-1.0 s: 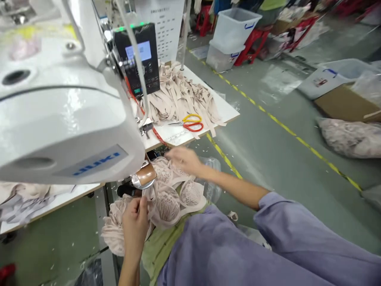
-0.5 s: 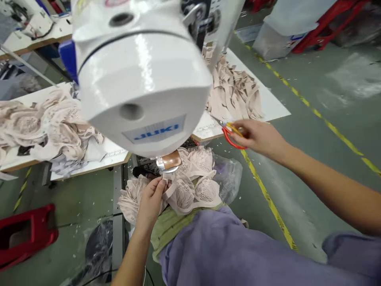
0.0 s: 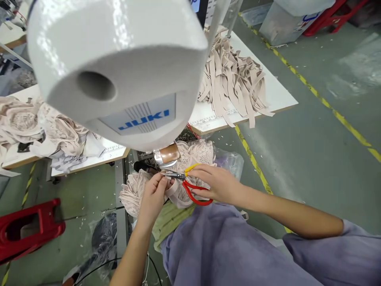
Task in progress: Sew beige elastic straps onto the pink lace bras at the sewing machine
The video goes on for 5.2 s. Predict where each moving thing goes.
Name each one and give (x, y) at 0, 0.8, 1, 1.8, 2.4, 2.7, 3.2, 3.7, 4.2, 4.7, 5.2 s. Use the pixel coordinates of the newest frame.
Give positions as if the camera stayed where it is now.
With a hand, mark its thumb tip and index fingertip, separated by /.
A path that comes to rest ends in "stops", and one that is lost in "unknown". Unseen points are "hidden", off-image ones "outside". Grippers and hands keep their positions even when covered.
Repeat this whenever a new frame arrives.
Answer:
red and yellow handled scissors: (189, 182) (187, 187) (189, 185) (224, 104) stops
pink lace bra with beige strap: (180, 193) (174, 193) (175, 193) (183, 186) (193, 167) (192, 160) (189, 159) (190, 158) (190, 158) (191, 158) (189, 169)
left hand: (167, 177)/(173, 182) (161, 175)/(164, 183) (160, 174)/(163, 183) (165, 177)/(165, 180) (173, 166)/(171, 158) (166, 161)/(166, 153) (164, 160)/(161, 151) (162, 161)/(161, 155) (164, 161)/(164, 155) (166, 161)/(166, 156) (161, 168)/(163, 163)
right hand: (195, 187)/(189, 176) (190, 192)/(182, 179) (192, 189)/(185, 179) (198, 171)/(191, 163) (178, 140)/(181, 139) (169, 131)/(171, 131) (168, 130)/(164, 129) (168, 130)/(169, 132) (171, 130)/(172, 131) (173, 129)/(174, 130) (180, 139)/(179, 144)

